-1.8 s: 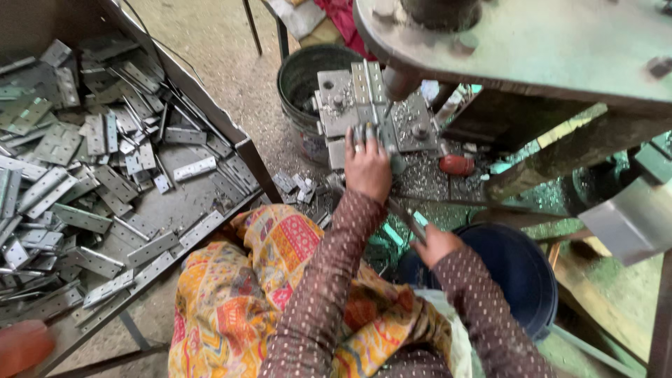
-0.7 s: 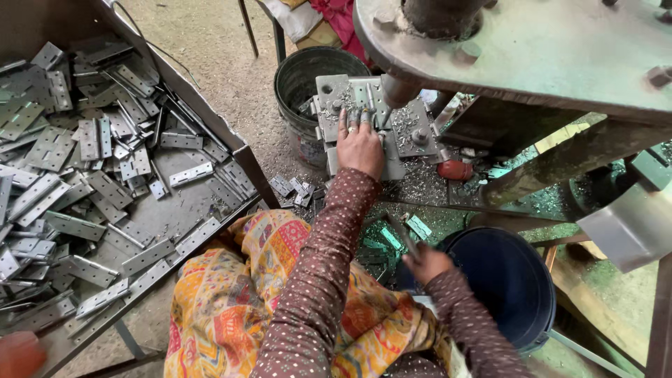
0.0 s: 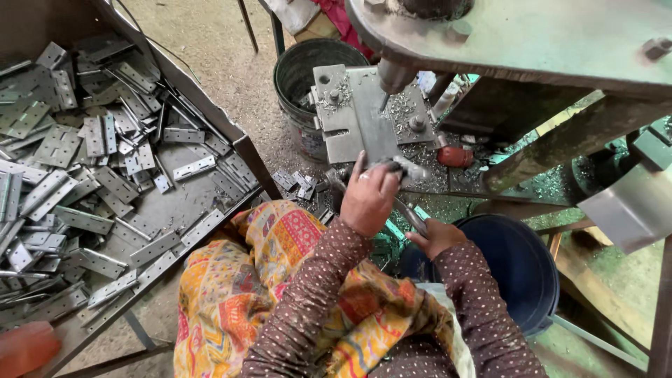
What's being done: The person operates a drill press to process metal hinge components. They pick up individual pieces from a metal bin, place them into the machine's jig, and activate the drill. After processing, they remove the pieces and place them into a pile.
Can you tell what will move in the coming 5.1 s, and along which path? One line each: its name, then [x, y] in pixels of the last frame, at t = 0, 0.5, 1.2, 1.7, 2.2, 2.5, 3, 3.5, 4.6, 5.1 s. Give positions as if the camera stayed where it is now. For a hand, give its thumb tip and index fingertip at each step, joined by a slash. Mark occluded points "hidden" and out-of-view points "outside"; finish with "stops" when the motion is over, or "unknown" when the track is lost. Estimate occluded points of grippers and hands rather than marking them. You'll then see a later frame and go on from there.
metal drill press lever: [404, 212] [402, 207] [399, 214] [400, 215] [402, 209] [402, 217] [429, 202] [429, 211] [444, 213] [410, 197]
steel hinge: [393, 168] [367, 133] [379, 119] [376, 108] [374, 89] stops
steel hinge: hidden hidden hidden hidden hidden hidden hidden hidden [166, 148] [202, 153]
left hand: [397, 179]/[393, 172] [379, 153]/[357, 128] [385, 153]/[374, 135] [379, 135]/[375, 125] [379, 133]/[373, 123] [386, 123]/[376, 124] [261, 160]/[244, 149] [170, 156]/[152, 148] [169, 161]/[164, 154] [208, 182]/[174, 160]
right hand: [407, 234]/[428, 233] [406, 233]/[429, 234] [405, 241]/[417, 239] [402, 239]/[417, 233] [407, 239]/[419, 238] [407, 242]/[422, 235] [444, 237]/[463, 233] [426, 238]/[444, 225] [448, 235]/[464, 229] [426, 231]/[445, 227]

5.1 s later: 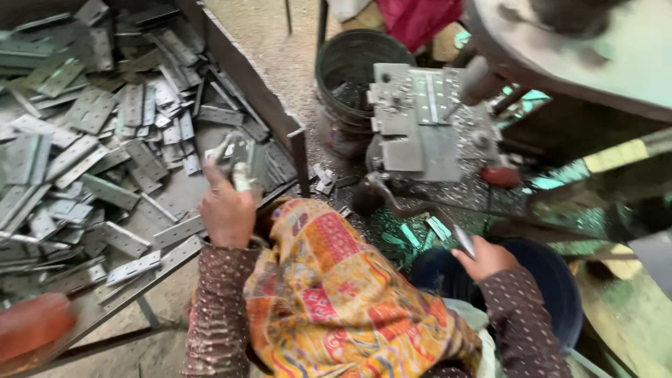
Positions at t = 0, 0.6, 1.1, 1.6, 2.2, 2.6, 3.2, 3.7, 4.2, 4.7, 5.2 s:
metal drill press lever: [439, 213] [440, 227] [425, 237] [429, 237] [428, 227] [427, 233] [439, 229] [436, 221] [442, 225] [429, 234] [429, 229]
steel hinge: [432, 99] [432, 99] [431, 96] [427, 84] hidden hidden hidden hidden hidden hidden hidden
steel hinge: [236, 152] [430, 168] [428, 142] [426, 128] [422, 111] [423, 98] [467, 203] [410, 141] [432, 148] [431, 139] [425, 121]
left hand: [239, 183]/[207, 158] [458, 195]/[425, 171] [443, 168]/[422, 148] [429, 151]/[421, 141] [422, 148]/[418, 146] [422, 139]/[416, 138] [459, 207]/[450, 196] [428, 153]/[422, 140] [436, 174]/[428, 159] [431, 166]/[426, 149] [427, 149]/[421, 151]
right hand: [454, 251]/[473, 248] [442, 255]/[463, 250] [430, 259]/[442, 256] [433, 257]/[448, 248] [435, 259]/[447, 255] [427, 259]/[439, 253] [441, 254]/[457, 250] [441, 257]/[461, 259] [445, 252]/[470, 249] [432, 261]/[446, 255] [433, 261]/[448, 262]

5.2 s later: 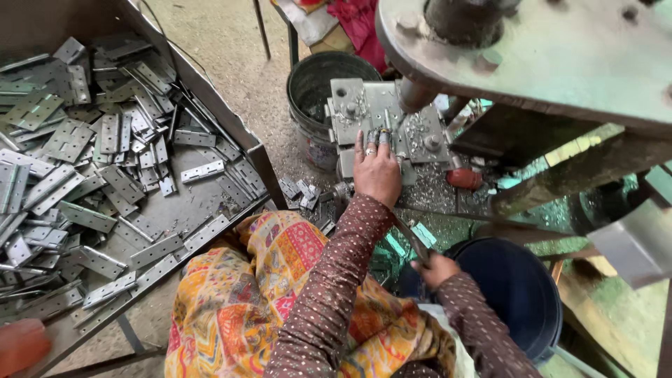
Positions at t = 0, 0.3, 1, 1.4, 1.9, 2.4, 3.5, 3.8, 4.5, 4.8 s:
metal drill press lever: [406, 232] [404, 240] [403, 241] [430, 224] [445, 235] [415, 222] [404, 242] [411, 229] [406, 233] [404, 237]
steel hinge: [386, 127] [386, 121] [376, 115] [386, 115] [386, 115] [386, 115] [382, 104] [382, 90] hidden hidden
steel hinge: hidden hidden hidden hidden [164, 150] [211, 166] [388, 147] [389, 131] [386, 117] [386, 108]
left hand: [390, 153]/[386, 155] [394, 155]/[386, 158] [388, 158]/[384, 149] [218, 172]/[197, 169] [168, 158]/[163, 149] [199, 189]/[194, 175] [391, 177]/[387, 166] [394, 156]/[389, 147] [388, 153]/[383, 153] [392, 139]/[381, 133]
right hand: [411, 262]/[427, 264] [409, 264]/[422, 257] [407, 269]/[414, 256] [443, 256]/[461, 250] [450, 260]/[464, 254] [428, 253]/[445, 250] [406, 263]/[417, 258] [420, 259]/[435, 252] [409, 262]/[423, 255] [411, 260]/[425, 259]

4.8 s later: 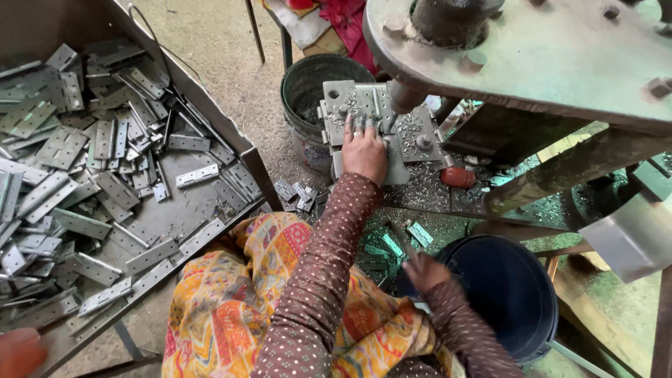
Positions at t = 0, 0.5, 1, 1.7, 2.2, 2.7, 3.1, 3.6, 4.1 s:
metal drill press lever: [399, 236] [411, 216] [408, 217] [409, 226] [408, 224] [404, 229] [401, 236] [405, 235] [401, 230]
steel hinge: [376, 107] [394, 159] [380, 146] [394, 152] [385, 144] [381, 142] [381, 138] [378, 131] [381, 122]
left hand: [383, 137]/[373, 132] [391, 179]/[389, 171] [391, 154]/[386, 153] [408, 171]/[384, 151] [388, 162]/[376, 152] [387, 164]/[380, 159] [386, 170]/[381, 163] [384, 152]/[378, 156] [385, 154]/[379, 154]
right hand: [407, 259]/[421, 257] [417, 245]/[439, 244] [413, 246]/[435, 246] [413, 250]/[436, 250] [410, 251]/[432, 252] [409, 252]/[425, 252] [403, 257]/[414, 254] stops

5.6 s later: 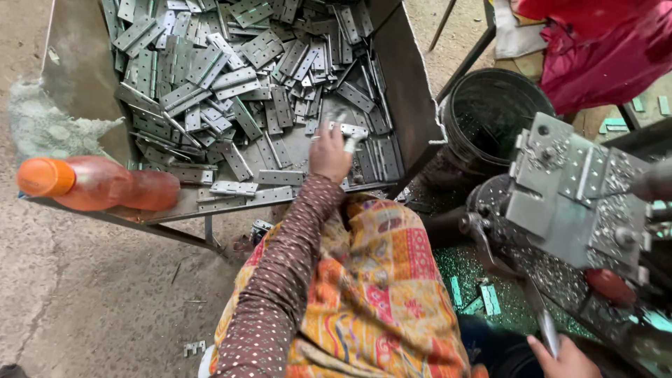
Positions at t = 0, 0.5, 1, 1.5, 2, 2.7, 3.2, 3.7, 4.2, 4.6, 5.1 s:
metal drill press lever: [528, 289] [533, 290] [538, 290] [519, 289] [507, 289] [494, 291] [501, 288] [501, 290] [525, 293] [522, 290] [517, 292]
steel hinge: [584, 174] [584, 174] [584, 174] [584, 174] [588, 163] [597, 149] hidden hidden hidden hidden hidden
steel hinge: hidden hidden [328, 131] [519, 227] [530, 200] [544, 186] [554, 168] [559, 160] [538, 243] [518, 194] [533, 200]
left hand: [360, 137]/[339, 118] [330, 90]/[314, 62] [329, 135]/[335, 126] [550, 262]/[559, 246] [547, 230]/[548, 210] [555, 218]/[554, 202] [555, 210]/[549, 201] [569, 203]/[554, 195] [569, 263]/[572, 256] [546, 223]/[543, 199] [556, 238]/[545, 216]

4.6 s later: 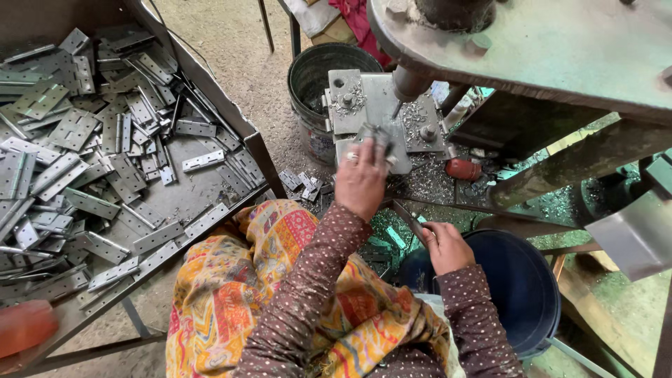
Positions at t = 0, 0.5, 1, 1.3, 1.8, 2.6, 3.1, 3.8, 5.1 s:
metal drill press lever: [406, 217] [410, 220] [409, 217] [402, 226] [405, 227] [408, 216] [405, 222] [432, 208] [444, 215]
steel hinge: [373, 140] [388, 138] [386, 134] [387, 129] [386, 118] [383, 106] [380, 96] [399, 101] [399, 101]
left hand: [380, 156]/[368, 137] [398, 163]/[384, 149] [387, 156]/[380, 142] [384, 157]/[380, 142] [388, 146]/[383, 136] [386, 144]/[381, 135] [388, 138]/[384, 137] [213, 170]/[189, 159] [152, 162]/[145, 148]
right hand: [425, 228]/[429, 224] [413, 243]/[431, 237] [411, 244]/[427, 244] [401, 249]/[413, 244] [405, 250]/[418, 244] [410, 247]/[427, 244] [409, 251]/[423, 250] [448, 242]/[466, 237] [457, 245]/[474, 240]

